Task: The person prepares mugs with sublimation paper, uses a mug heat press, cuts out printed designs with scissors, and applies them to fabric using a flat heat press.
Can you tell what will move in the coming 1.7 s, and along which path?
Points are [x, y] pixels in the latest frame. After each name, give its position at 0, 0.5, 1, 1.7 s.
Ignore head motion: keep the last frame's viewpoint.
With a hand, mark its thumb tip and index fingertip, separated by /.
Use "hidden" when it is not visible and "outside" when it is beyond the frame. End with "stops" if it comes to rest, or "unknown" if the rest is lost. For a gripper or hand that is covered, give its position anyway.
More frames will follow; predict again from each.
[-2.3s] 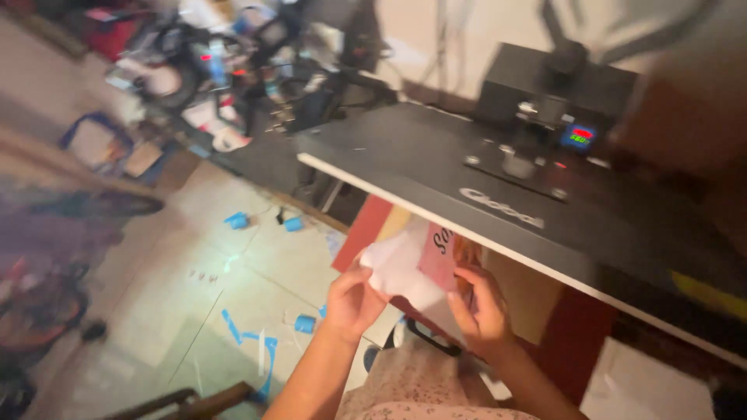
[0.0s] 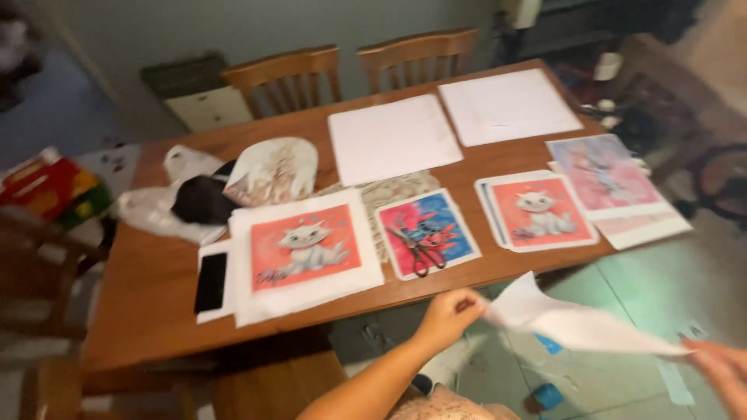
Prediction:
white fabric with pink Sofia puppy print: [572, 321] [476, 273] [329, 244] [303, 242]
left hand: [481, 307]/[483, 309] [372, 291]/[375, 291] [263, 290]/[265, 293] [249, 296]/[244, 282]
right hand: [698, 352]/[686, 348] [495, 170]/[497, 164] [276, 180]/[280, 181] [314, 215]/[312, 213]

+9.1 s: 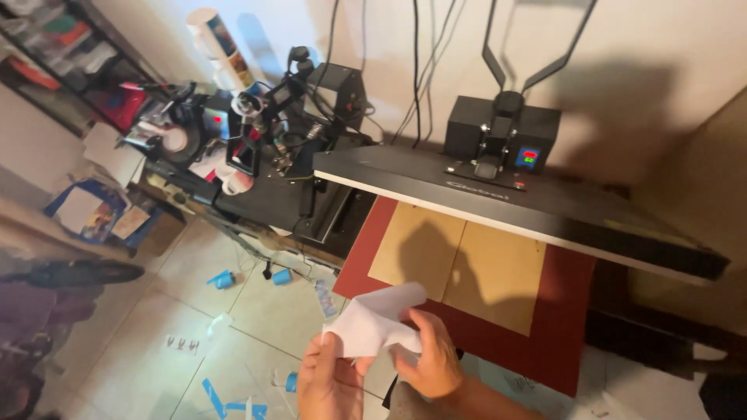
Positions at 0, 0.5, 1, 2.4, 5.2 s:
blank white fabric square: [373, 322] [403, 324] [465, 321] [455, 271] hidden
left hand: [332, 337]/[340, 335] [329, 318]/[340, 315] [355, 270]/[362, 274] [380, 270]/[380, 273] outside
right hand: [393, 350]/[405, 315] [503, 365]/[493, 330] [566, 323]/[565, 318] [508, 322]/[511, 312] outside

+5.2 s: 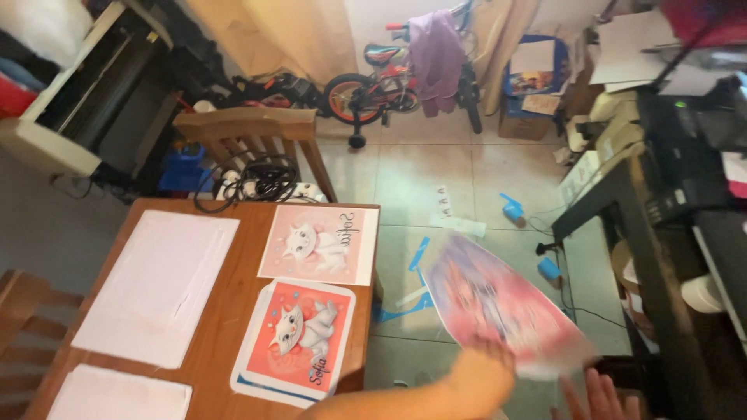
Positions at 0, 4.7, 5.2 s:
pastel printed transfer sheet with blue back: [502, 306] outside outside

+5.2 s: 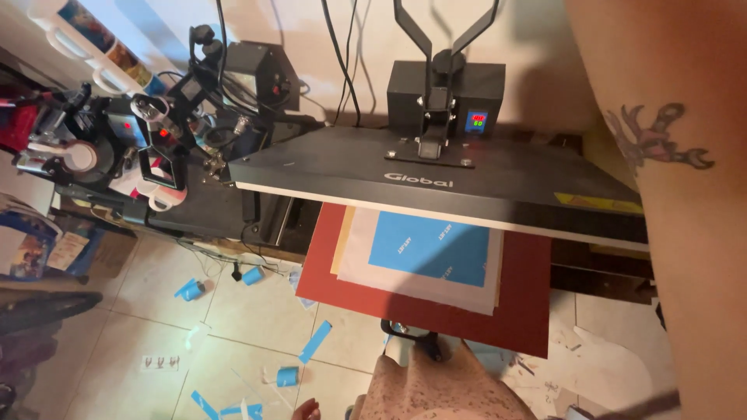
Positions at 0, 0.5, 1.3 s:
black Global heat press lid with handle: [432, 175] [424, 176] [427, 232]

